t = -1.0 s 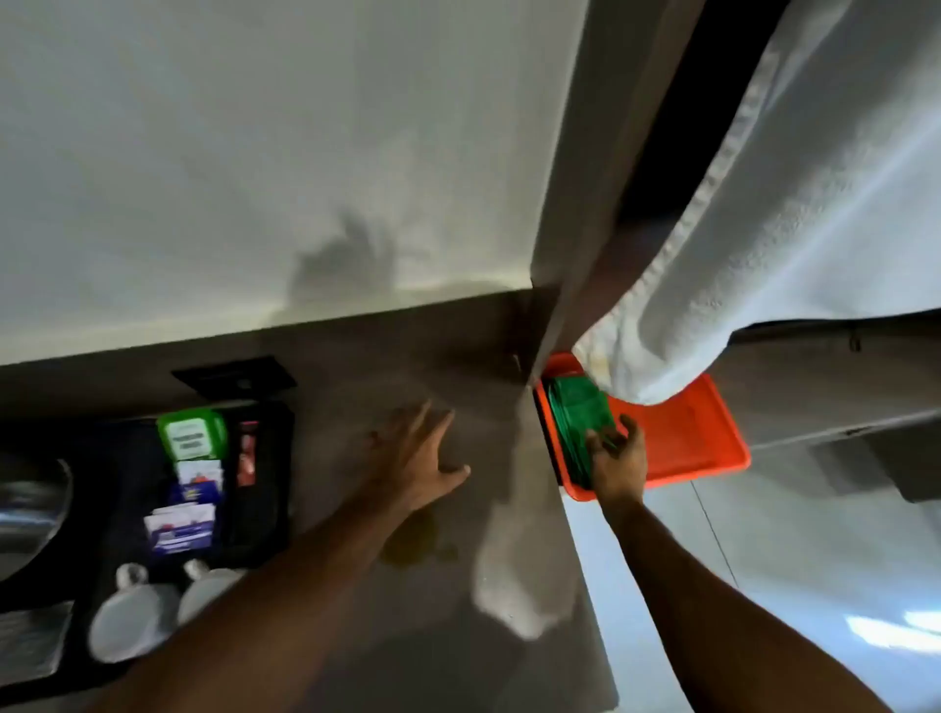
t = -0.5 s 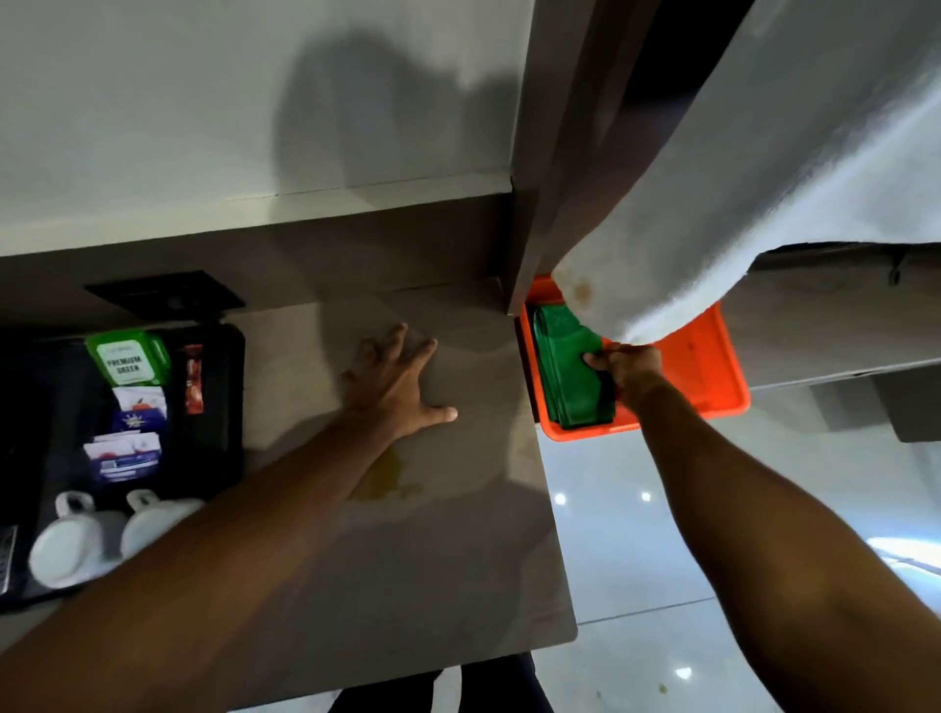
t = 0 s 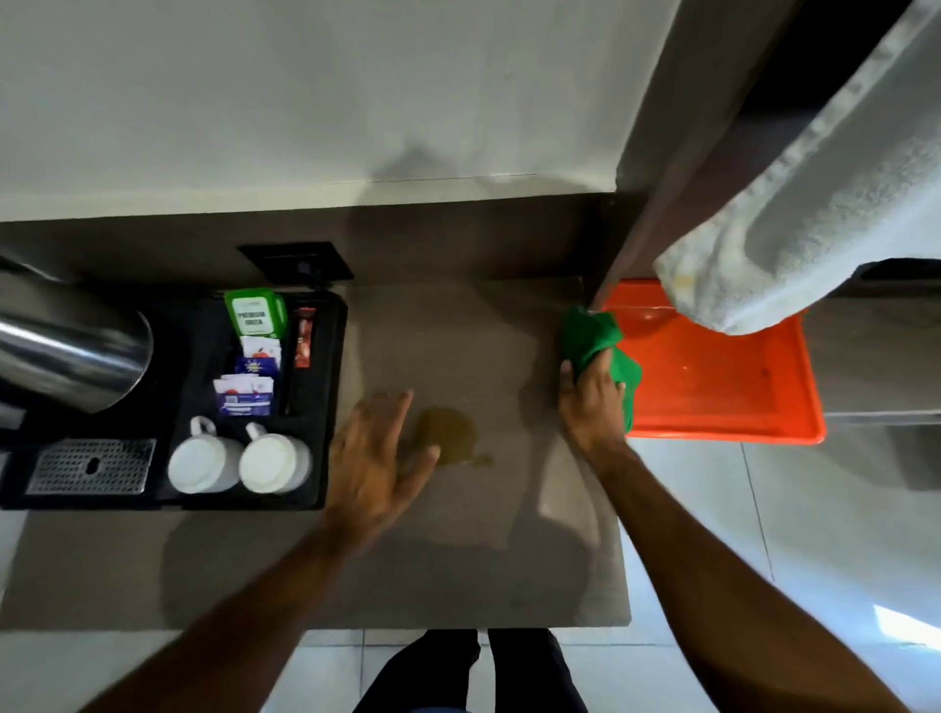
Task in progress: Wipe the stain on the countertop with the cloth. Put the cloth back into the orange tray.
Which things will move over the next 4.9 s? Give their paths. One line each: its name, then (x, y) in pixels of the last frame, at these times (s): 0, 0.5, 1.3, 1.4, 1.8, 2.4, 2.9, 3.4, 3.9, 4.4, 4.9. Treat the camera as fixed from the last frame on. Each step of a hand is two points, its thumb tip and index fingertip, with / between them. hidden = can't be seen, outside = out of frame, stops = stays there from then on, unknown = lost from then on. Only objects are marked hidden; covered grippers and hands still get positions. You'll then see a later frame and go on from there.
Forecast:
green cloth: (601, 360) (528, 361) (525, 372) (481, 368) (477, 389) (516, 367) (532, 505) (517, 414) (540, 558) (616, 476) (651, 374)
left hand: (435, 447)/(405, 391) (417, 553)/(390, 489) (415, 558)/(384, 496) (415, 556)/(384, 501) (400, 572)/(368, 507) (374, 564)/(363, 515) (374, 569)/(366, 516) (376, 571)/(368, 517) (423, 540)/(407, 481) (496, 457)/(468, 402) (503, 419)/(462, 364)
right hand: (566, 374)/(595, 358) (487, 351)/(503, 322) (485, 375)/(498, 338) (436, 380)/(447, 344) (434, 405)/(447, 369) (476, 383)/(484, 347) (489, 514)/(503, 469) (477, 432)/(482, 391) (511, 659)/(514, 584) (642, 455)/(641, 423) (670, 380)/(673, 359)

